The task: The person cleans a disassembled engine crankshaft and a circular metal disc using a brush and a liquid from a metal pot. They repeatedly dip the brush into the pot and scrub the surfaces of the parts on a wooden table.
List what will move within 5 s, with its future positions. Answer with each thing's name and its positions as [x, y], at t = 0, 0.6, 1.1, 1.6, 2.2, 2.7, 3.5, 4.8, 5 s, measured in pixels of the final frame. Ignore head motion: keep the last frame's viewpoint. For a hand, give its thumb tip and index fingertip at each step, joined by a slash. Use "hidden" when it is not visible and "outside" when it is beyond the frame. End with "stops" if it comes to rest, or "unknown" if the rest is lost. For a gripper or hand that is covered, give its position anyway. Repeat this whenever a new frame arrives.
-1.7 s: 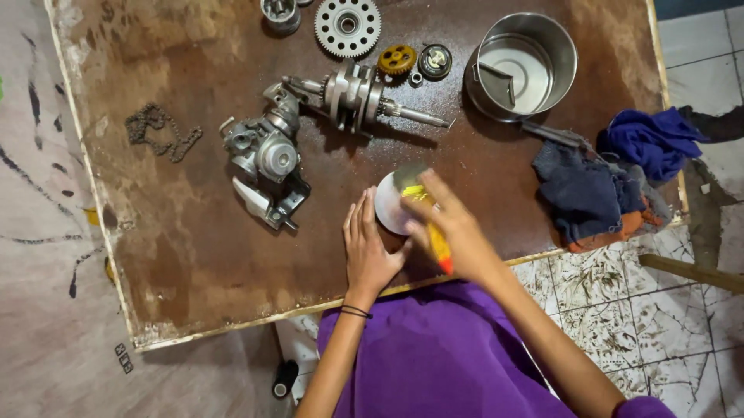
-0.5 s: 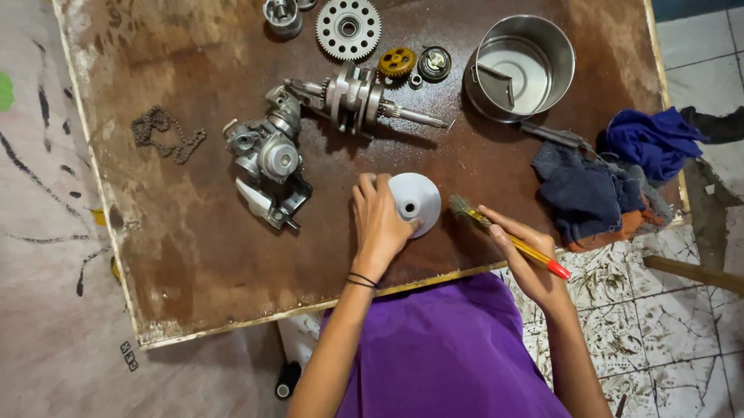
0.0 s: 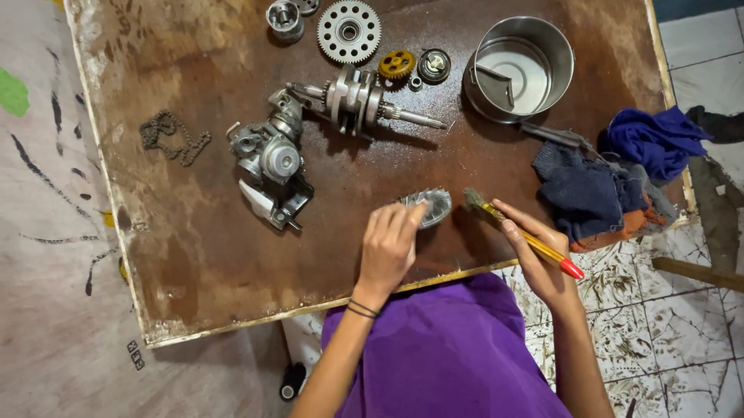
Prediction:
round finned metal disc: [424, 210] [409, 230] [411, 229] [417, 219] [417, 215] [418, 208] [414, 211] [408, 215] [407, 213]
yellow paintbrush with red tip: [523, 235] [447, 243] [415, 244] [420, 234] [423, 230] [433, 207] [440, 186] [449, 220] [469, 199]
left hand: [409, 223]/[419, 204] [419, 267]/[378, 208] [419, 253]/[381, 205] [423, 257]/[381, 207] [430, 258]/[381, 204] [428, 255]/[378, 204] [422, 250]/[378, 202] [417, 246]/[375, 201] [418, 244]/[373, 202]
right hand: [504, 223]/[499, 203] [418, 242]/[420, 218] [403, 238]/[399, 224] [402, 235]/[400, 220] [413, 226]/[407, 208] [409, 208]/[408, 195] [410, 198]/[413, 187] [431, 212]/[428, 199] [446, 196]/[444, 185]

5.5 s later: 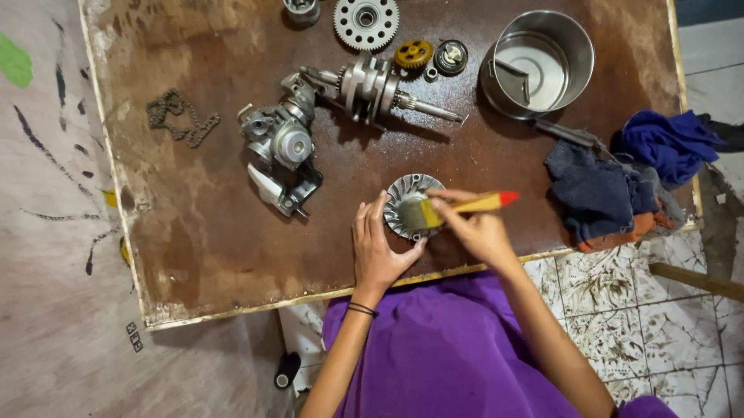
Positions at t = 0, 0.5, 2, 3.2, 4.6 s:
yellow paintbrush with red tip: [458, 208] [466, 199] [427, 216] [612, 74] [457, 208]
right hand: [441, 199]/[437, 189] [443, 195]/[439, 185] [415, 208]/[415, 193] [587, 59]/[597, 36] [431, 208]/[429, 188]

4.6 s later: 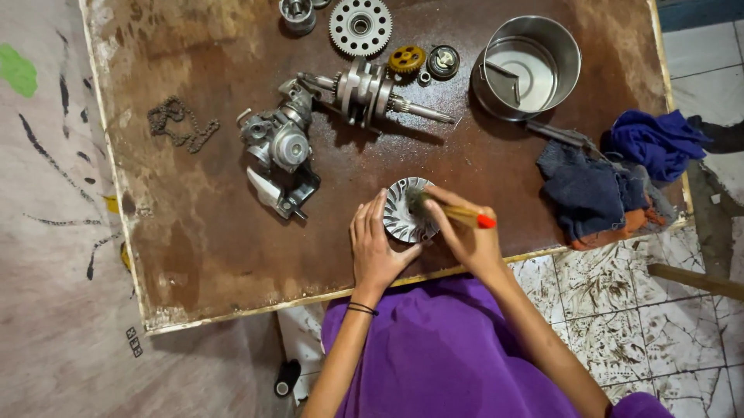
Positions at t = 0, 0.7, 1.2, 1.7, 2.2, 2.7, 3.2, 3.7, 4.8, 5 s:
yellow paintbrush with red tip: [451, 211] [425, 252] [430, 243] [428, 234] [417, 244] [421, 234] [432, 231] [447, 215] [458, 223] [466, 224]
right hand: [425, 212]/[424, 194] [425, 252]/[404, 235] [426, 250]/[405, 232] [426, 249]/[400, 226] [422, 254]/[401, 229] [416, 237]/[405, 216] [416, 230]/[409, 218] [427, 217]/[416, 198] [436, 224]/[426, 197] [444, 221]/[450, 192]

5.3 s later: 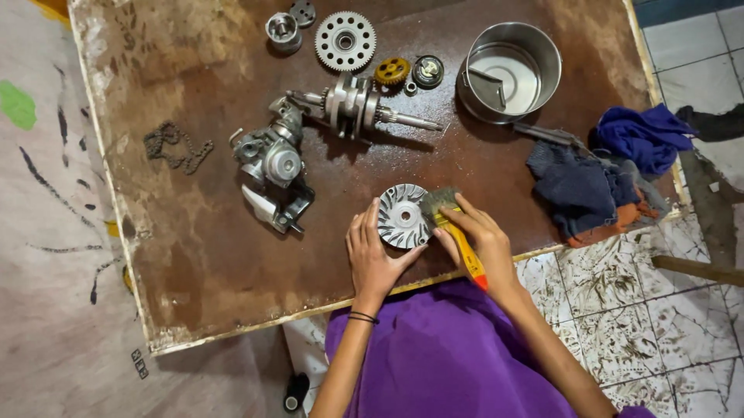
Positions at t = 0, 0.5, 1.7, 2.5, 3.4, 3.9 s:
yellow paintbrush with red tip: [457, 237] [468, 222] [423, 260] [428, 257] [435, 251] [442, 244]
left hand: [424, 247]/[375, 200] [424, 248]/[374, 201] [400, 240]/[374, 201] [405, 246]/[376, 202] [409, 246]/[378, 203] [413, 246]/[378, 201]
right hand: [441, 231]/[447, 208] [444, 219]/[450, 203] [407, 261]/[403, 242] [410, 259]/[409, 245] [417, 251]/[415, 235] [418, 250]/[415, 237]

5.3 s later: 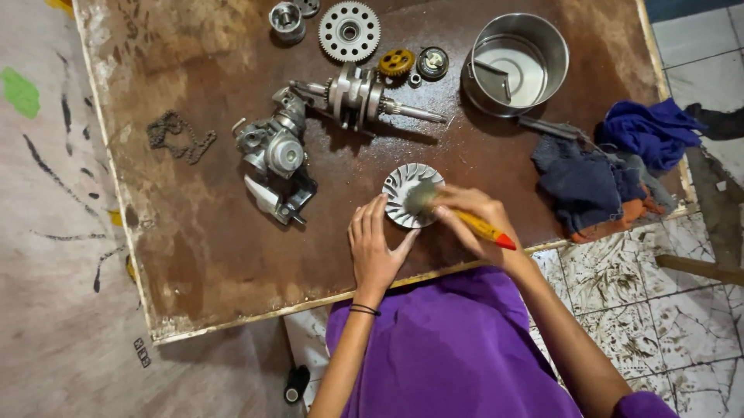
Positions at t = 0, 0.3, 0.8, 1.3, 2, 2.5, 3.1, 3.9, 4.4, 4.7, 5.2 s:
yellow paintbrush with red tip: [460, 216] [458, 217] [438, 248] [443, 238] [455, 219] [446, 229] [440, 232] [446, 219] [455, 216] [449, 221] [429, 237]
left hand: [413, 237]/[385, 196] [416, 237]/[383, 194] [413, 237]/[385, 200] [412, 234]/[387, 205] [416, 230]/[388, 196] [411, 236]/[383, 194] [411, 234]/[387, 195] [383, 230]/[374, 219] [365, 259]/[366, 255] [417, 234]/[378, 183] [426, 228]/[389, 172]
right hand: [436, 222]/[431, 211] [435, 222]/[427, 211] [418, 247]/[416, 235] [427, 234]/[425, 224] [433, 224]/[430, 213] [429, 229]/[423, 216] [422, 230]/[418, 219] [425, 215]/[422, 204] [433, 215]/[431, 202] [426, 221]/[423, 209] [417, 234]/[415, 220]

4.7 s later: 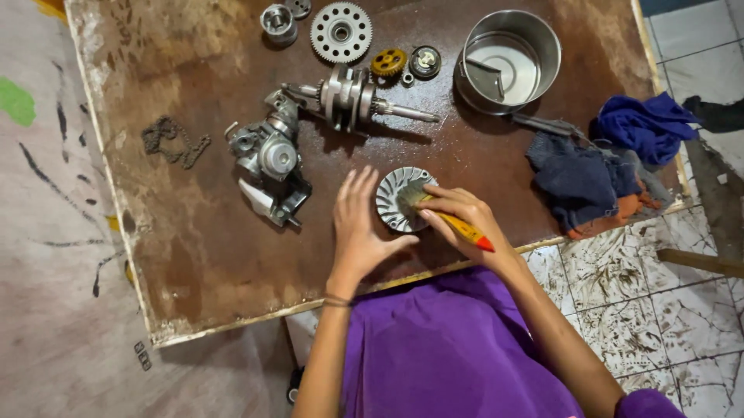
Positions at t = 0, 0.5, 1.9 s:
yellow paintbrush with red tip: [446, 217] [427, 234] [438, 194]
left hand: [414, 230]/[375, 180] [424, 225]/[386, 169] [430, 221]/[386, 166]
right hand: [423, 218]/[420, 205] [415, 231]/[412, 217] [413, 194]/[416, 197]

